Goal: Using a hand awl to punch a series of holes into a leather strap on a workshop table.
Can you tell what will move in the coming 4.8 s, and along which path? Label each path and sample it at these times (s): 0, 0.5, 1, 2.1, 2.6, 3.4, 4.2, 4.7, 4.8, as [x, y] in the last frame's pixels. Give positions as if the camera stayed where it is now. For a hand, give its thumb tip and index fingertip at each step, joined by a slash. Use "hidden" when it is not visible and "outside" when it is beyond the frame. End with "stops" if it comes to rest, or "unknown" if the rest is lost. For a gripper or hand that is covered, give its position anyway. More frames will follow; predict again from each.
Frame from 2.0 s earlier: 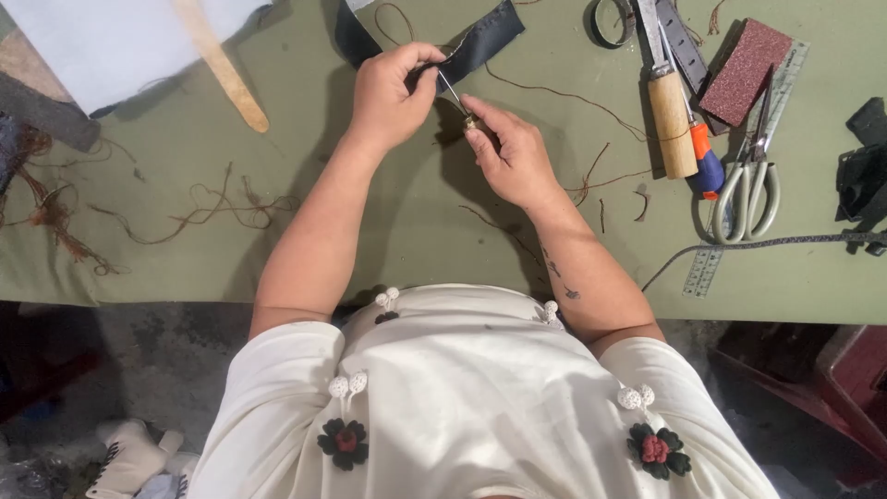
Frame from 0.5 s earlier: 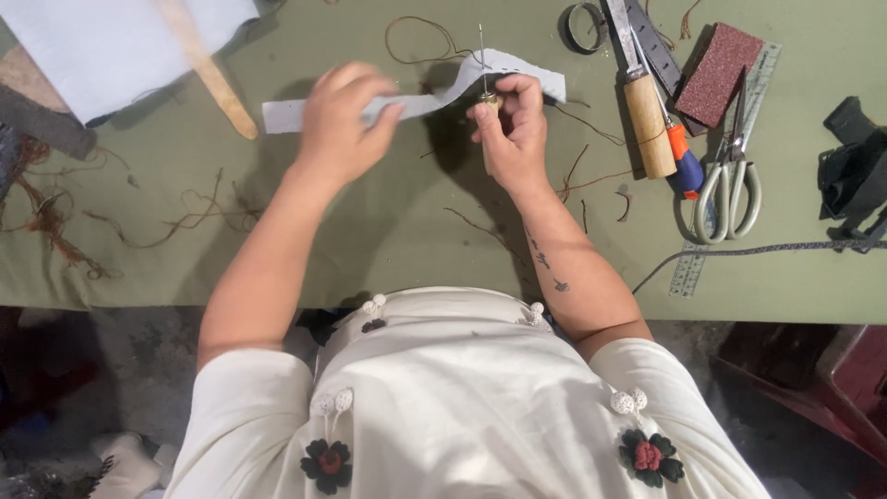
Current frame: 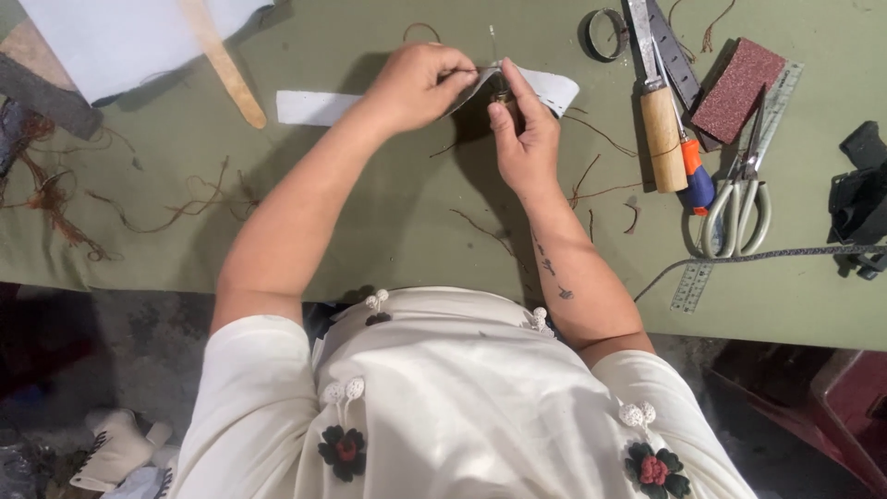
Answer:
black leather strap with grey backing: [464, 94] [453, 90] [456, 94] [466, 97] [465, 96] [473, 93] [500, 67] [489, 68] [484, 61]
wooden-handled hand awl: [502, 94] [536, 78] [524, 82] [521, 84] [516, 91] [535, 83] [522, 86] [516, 89] [512, 96]
long brown stitching thread: [423, 26] hidden hidden [308, 70] [307, 64] [301, 49] stops
right hand: [495, 105]/[510, 64] [526, 86]/[546, 47] [516, 89]/[532, 54] [511, 93]/[537, 51] [505, 98]/[512, 76] [524, 89]/[596, 43] [517, 94]/[568, 55] [511, 99]/[523, 66] [506, 104]/[514, 65]

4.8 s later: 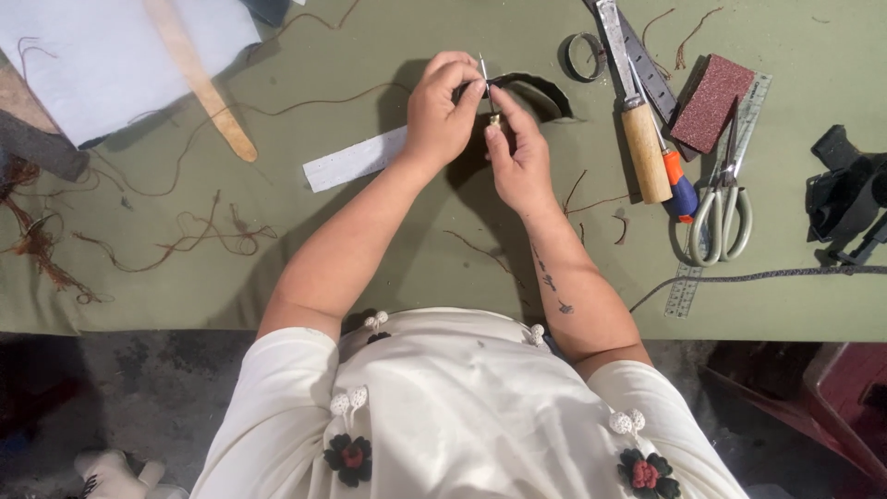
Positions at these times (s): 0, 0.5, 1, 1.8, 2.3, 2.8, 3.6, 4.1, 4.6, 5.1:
black leather strap with grey backing: [466, 89] [461, 83] [454, 94] [467, 94] [473, 87] [469, 89] [475, 89] [484, 94] [483, 108] [485, 112]
wooden-handled hand awl: [495, 121] [490, 130] [486, 134] [485, 137] [488, 135] [490, 132] [492, 127] [503, 121] [508, 127] [513, 128]
left hand: [478, 83]/[478, 87] [464, 70]/[464, 84] [462, 70]/[462, 84] [467, 77]/[462, 90] [470, 76]/[467, 91] [468, 72]/[476, 78] [466, 76]/[469, 86] [477, 89]/[480, 95] [475, 99]/[498, 70] [474, 99]/[489, 94]
right hand: [490, 129]/[495, 91] [488, 140]/[487, 98] [490, 140]/[484, 101] [479, 135]/[474, 115] [482, 139]/[480, 99] [482, 133]/[479, 112] [490, 129]/[484, 110] [500, 122]/[497, 109] [507, 120]/[503, 103] [516, 123]/[508, 107]

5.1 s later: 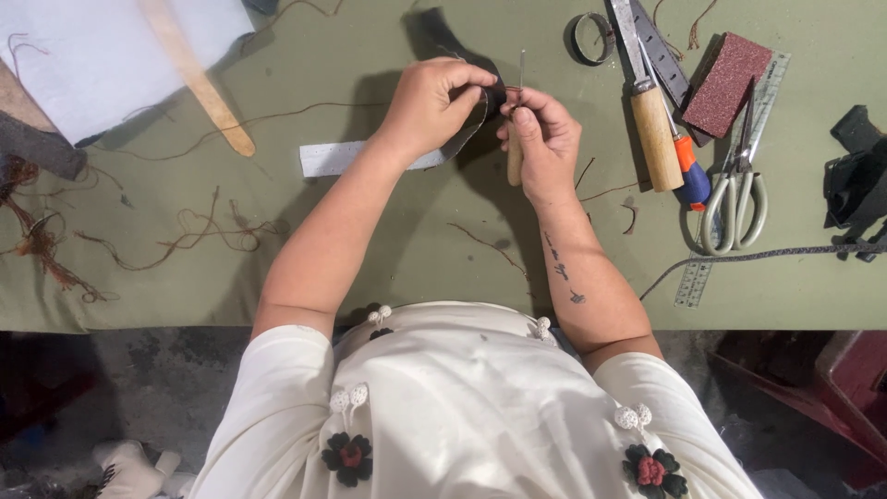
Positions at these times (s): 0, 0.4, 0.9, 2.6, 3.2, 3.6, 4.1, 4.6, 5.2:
black leather strap with grey backing: [488, 100] [454, 65] [420, 46] [212, 51] [439, 47] [494, 65] [470, 91] [487, 77] [498, 61]
wooden-handled hand awl: [517, 116] [565, 104] [650, 133] [845, 243] [468, 103] [620, 95] [604, 96] [541, 106] [606, 87]
long brown stitching thread: [305, 107] [522, 59] [539, 57] [506, 127] [540, 147] stops
left hand: [476, 86]/[492, 81] [433, 45]/[451, 40] [383, 17]/[405, 6] outside [405, 72]/[425, 61] [452, 71]/[461, 83] [435, 56]/[444, 65] [441, 83]/[464, 85] [446, 69]/[454, 76]
right hand: [521, 111]/[512, 94] [585, 92]/[567, 77] [694, 95]/[684, 76] outside/[877, 220] [420, 168]/[523, 20] [577, 87]/[588, 82] [565, 86]/[572, 71] [533, 106]/[527, 92] [582, 75]/[593, 55]

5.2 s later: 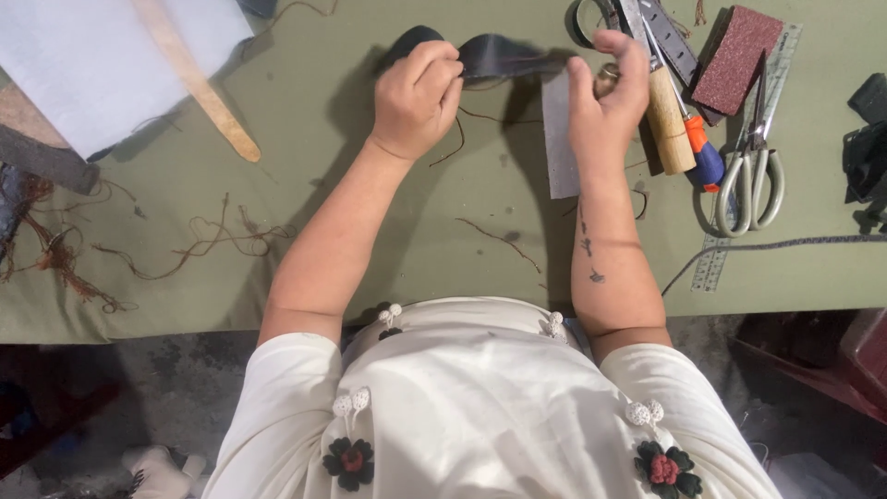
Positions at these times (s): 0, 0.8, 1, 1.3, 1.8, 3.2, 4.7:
black leather strap with grey backing: [496, 55] [474, 67] [476, 69] [477, 68] [483, 62] [494, 56] [506, 44]
wooden-handled hand awl: [607, 75] [478, 122] [481, 121] [483, 121] [486, 117] [480, 119] [495, 102]
long brown stitching thread: [513, 121] [513, 121] [513, 121] [513, 121] [603, 142] stops
left hand: [444, 67]/[453, 73] [433, 66]/[437, 75] [436, 71]/[440, 78] [440, 70]/[452, 73] [450, 70]/[460, 76] [456, 63]/[457, 78] [440, 73]/[437, 64]
right hand: [582, 65]/[592, 44] [472, 128]/[463, 118] [475, 127]/[466, 114] [479, 126]/[469, 112] [481, 123]/[470, 108] [479, 132]/[473, 93] [486, 113]/[492, 71]

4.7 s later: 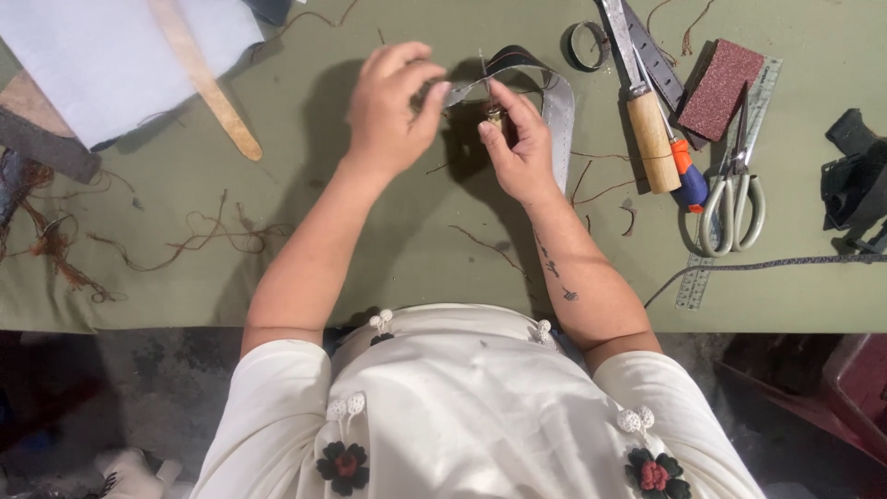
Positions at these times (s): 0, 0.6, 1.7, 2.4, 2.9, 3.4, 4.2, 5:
black leather strap with grey backing: [506, 58] [502, 72] [498, 77] [493, 74] [496, 76] [511, 68] [490, 83] [493, 77]
wooden-handled hand awl: [493, 112] [485, 122] [475, 127] stops
long brown stitching thread: [596, 155] [468, 86] [447, 90] [437, 83] [443, 59] [449, 34] stops
left hand: [443, 82]/[441, 73] [475, 94]/[472, 98] [461, 63]/[459, 68] [436, 61]/[439, 72] unknown
right hand: [484, 122]/[493, 83] [474, 132]/[481, 94] [469, 135]/[469, 95] [469, 136]/[467, 99] [467, 139]/[464, 102] [472, 127]/[475, 93] [467, 133]/[466, 113] [471, 133]/[472, 99]

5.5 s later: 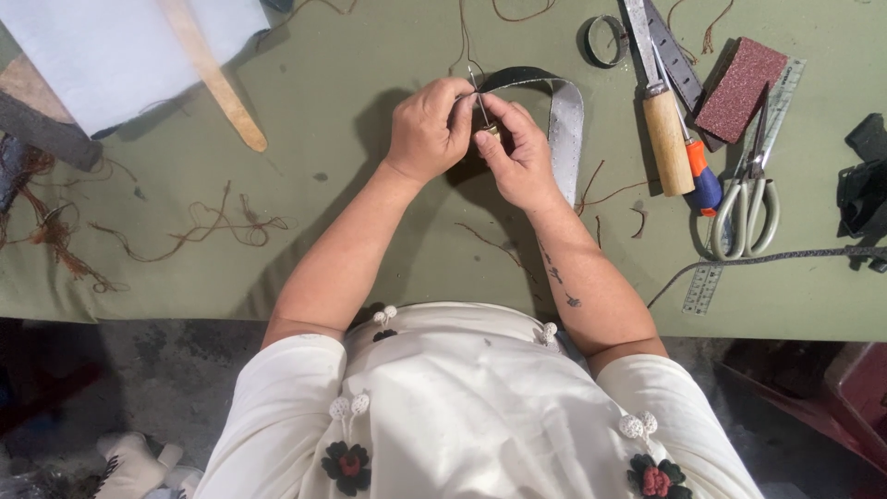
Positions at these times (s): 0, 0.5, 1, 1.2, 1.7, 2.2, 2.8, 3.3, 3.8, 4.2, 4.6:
black leather strap with grey backing: [507, 76] [501, 66] [500, 61] [495, 63] [493, 62] [488, 62] [480, 59] [478, 62] [481, 56] [475, 60] [473, 65]
wooden-handled hand awl: [489, 130] [483, 134] [486, 137] [489, 151] [485, 141] [485, 137] [483, 140] [478, 135] [475, 132] [473, 135] [481, 146]
left hand: [465, 95]/[467, 94] [455, 82]/[453, 93] [453, 83]/[452, 94] [454, 82]/[450, 95] [453, 79]/[449, 92] [458, 79]/[458, 85] [451, 78]/[447, 89] [446, 79]/[442, 90] [441, 76]/[439, 88] [438, 73]/[438, 88] [445, 80]/[441, 91]
right hand: [479, 134]/[483, 95] [476, 141]/[474, 94] [478, 147]/[471, 90] [480, 146]/[468, 94] [477, 147]/[471, 95] [475, 143]/[474, 100] [478, 145]/[469, 107] [477, 145]/[467, 110] [478, 142]/[467, 106] [474, 143]/[463, 109] [486, 145]/[466, 117]

